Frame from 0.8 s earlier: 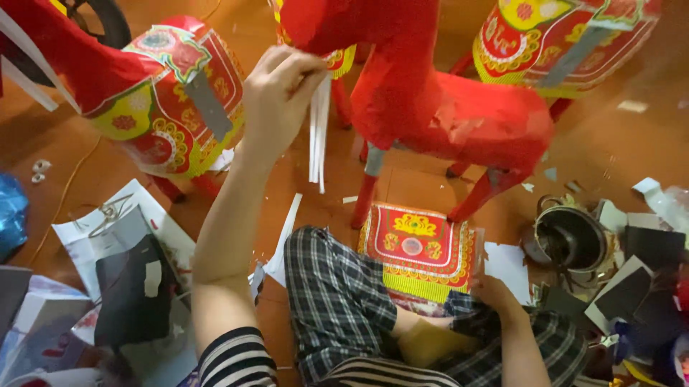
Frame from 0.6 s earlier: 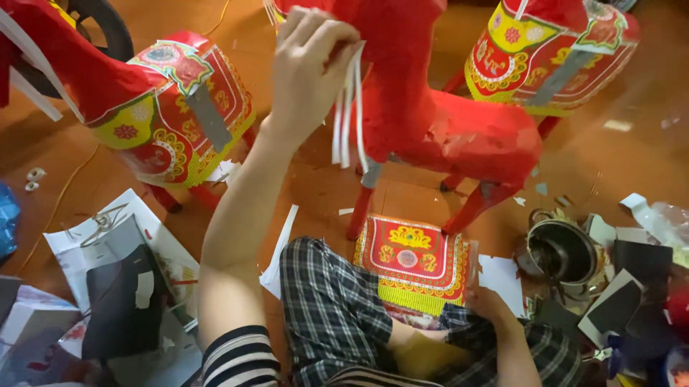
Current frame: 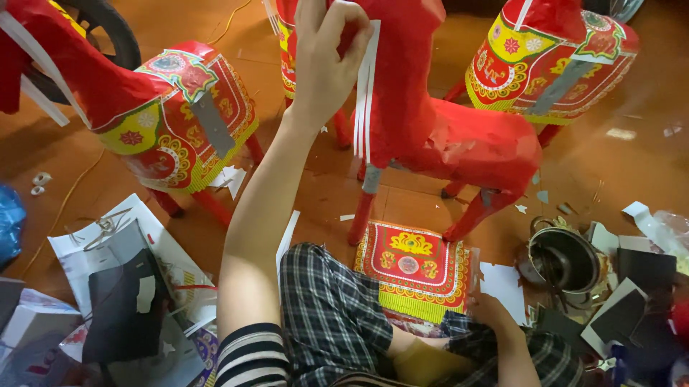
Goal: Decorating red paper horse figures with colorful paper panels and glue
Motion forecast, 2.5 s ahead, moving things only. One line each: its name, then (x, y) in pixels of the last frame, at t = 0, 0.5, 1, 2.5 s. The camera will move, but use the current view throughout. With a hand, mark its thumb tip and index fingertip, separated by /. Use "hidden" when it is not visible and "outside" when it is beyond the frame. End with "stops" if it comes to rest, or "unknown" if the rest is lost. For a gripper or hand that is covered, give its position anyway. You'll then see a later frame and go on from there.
white fringed paper strip: (366, 91) (360, 104) (360, 104) hidden
left hand: (370, 27)/(365, 24) (369, 59)/(367, 43) (421, 283)/(416, 287) (394, 280)/(388, 279)
right hand: (466, 304)/(467, 297) (462, 301)/(465, 296) (501, 272)/(510, 261) outside

